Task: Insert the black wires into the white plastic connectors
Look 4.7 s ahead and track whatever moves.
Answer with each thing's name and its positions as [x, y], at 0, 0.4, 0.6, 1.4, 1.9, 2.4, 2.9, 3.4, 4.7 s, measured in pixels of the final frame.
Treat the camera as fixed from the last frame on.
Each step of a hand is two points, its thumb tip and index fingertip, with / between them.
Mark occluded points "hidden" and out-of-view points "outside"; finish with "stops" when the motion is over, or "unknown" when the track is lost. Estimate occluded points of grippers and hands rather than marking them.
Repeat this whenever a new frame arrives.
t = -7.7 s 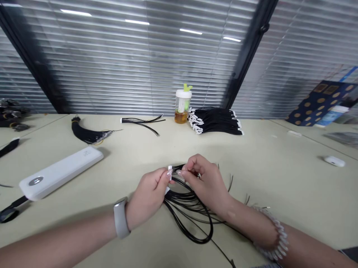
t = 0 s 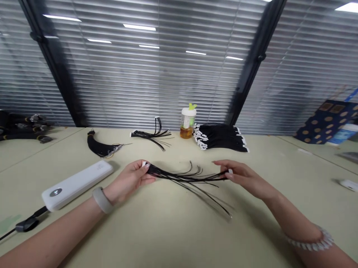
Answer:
long black wire bundle with white connectors: [185, 178] [181, 181] [178, 179] [190, 173] [195, 175] [185, 175] [187, 179] [185, 177] [175, 208]
left hand: [153, 166]/[151, 170] [154, 168]/[152, 171] [154, 168]/[151, 170] [161, 177]/[167, 172] [171, 186]/[173, 191] [163, 175]/[156, 183] [167, 185]/[163, 188] [164, 172]/[156, 184] [169, 175]/[166, 189]
right hand: [224, 174]/[213, 164] [224, 173]/[217, 170] [217, 185]/[221, 185] [236, 149]/[240, 121] [245, 139]/[242, 127] [232, 154]/[225, 138] [231, 150]/[227, 147] [222, 133]/[215, 132] [183, 170]/[178, 169]

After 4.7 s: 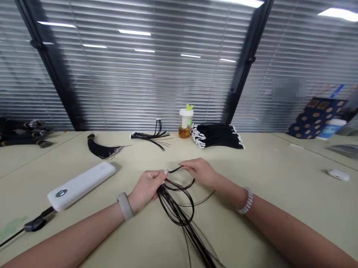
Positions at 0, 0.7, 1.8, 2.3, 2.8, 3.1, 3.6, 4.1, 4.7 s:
long black wire bundle with white connectors: [178, 203] [181, 197] [186, 210] [189, 216] [185, 206] [186, 213] [187, 219] [187, 221] [188, 228]
left hand: [170, 171]/[168, 185] [166, 170]/[166, 184] [169, 181]/[167, 199] [171, 182]/[168, 200] [169, 174]/[166, 192] [167, 175]/[166, 195] [171, 177]/[168, 198] [173, 179]/[167, 200] [178, 185]/[171, 204]
right hand: [183, 167]/[179, 166] [176, 208]/[185, 214] [175, 206]/[188, 217] [186, 210]/[190, 215] [220, 154]/[215, 145] [195, 176]/[188, 168] [188, 186]/[188, 192] [188, 187]/[191, 195] [182, 189]/[186, 197]

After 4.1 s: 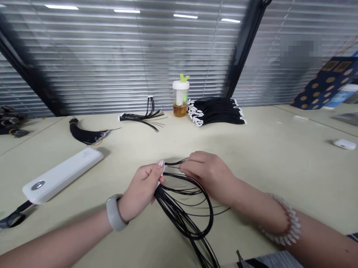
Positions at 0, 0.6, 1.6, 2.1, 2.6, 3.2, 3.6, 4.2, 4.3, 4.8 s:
long black wire bundle with white connectors: [182, 205] [183, 212] [182, 201] [182, 196] [182, 199] [187, 212] [187, 213] [187, 212] [188, 211] [181, 193]
left hand: [165, 162]/[161, 184] [171, 168]/[165, 188] [164, 160]/[161, 178] [164, 159]/[163, 177] [169, 164]/[166, 180] [171, 168]/[163, 186] [172, 170]/[163, 188] [174, 172]/[173, 187] [173, 169]/[172, 186] [162, 157]/[163, 173]
right hand: [184, 169]/[187, 177] [176, 173]/[182, 180] [175, 189]/[188, 201] [204, 165]/[203, 169] [209, 142]/[207, 121] [180, 170]/[184, 179] [182, 170]/[186, 180] [180, 172]/[187, 181] [183, 170]/[188, 176] [187, 177]/[206, 183]

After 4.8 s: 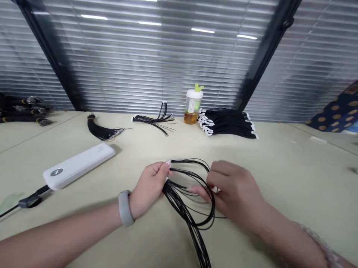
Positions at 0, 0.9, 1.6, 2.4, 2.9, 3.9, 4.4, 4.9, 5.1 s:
long black wire bundle with white connectors: [189, 199] [193, 207] [195, 214] [195, 216] [190, 196] [189, 214] [190, 219] [189, 208] [188, 202]
left hand: [173, 161]/[171, 177] [175, 170]/[169, 186] [176, 176]/[167, 193] [177, 173]/[169, 190] [173, 161]/[172, 176] [178, 171]/[175, 188] [182, 173]/[177, 190] [176, 166]/[174, 181] [174, 163]/[172, 178]
right hand: [196, 185]/[214, 193] [184, 202]/[190, 209] [182, 199]/[198, 211] [193, 204]/[194, 213] [230, 153]/[224, 150] [193, 176]/[193, 182] [195, 181]/[191, 184] [188, 185]/[197, 173] [195, 187]/[218, 193]

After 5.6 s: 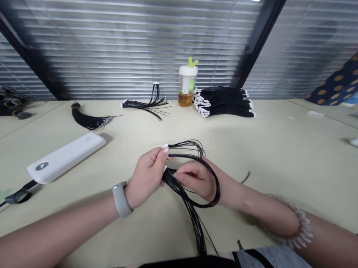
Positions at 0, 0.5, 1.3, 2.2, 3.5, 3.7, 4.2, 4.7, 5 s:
left hand: [170, 148]/[171, 162] [171, 151]/[173, 164] [171, 149]/[173, 163] [166, 144]/[170, 159] [171, 151]/[171, 167] [172, 152]/[172, 167] [172, 153]/[172, 169] [171, 155]/[167, 172] [172, 157]/[164, 174]
right hand: [179, 178]/[195, 185] [177, 178]/[193, 185] [182, 179]/[189, 188] [197, 144]/[202, 117] [185, 156]/[189, 165] [184, 156]/[189, 167] [186, 158]/[192, 169] [185, 156]/[193, 169] [185, 157]/[195, 169]

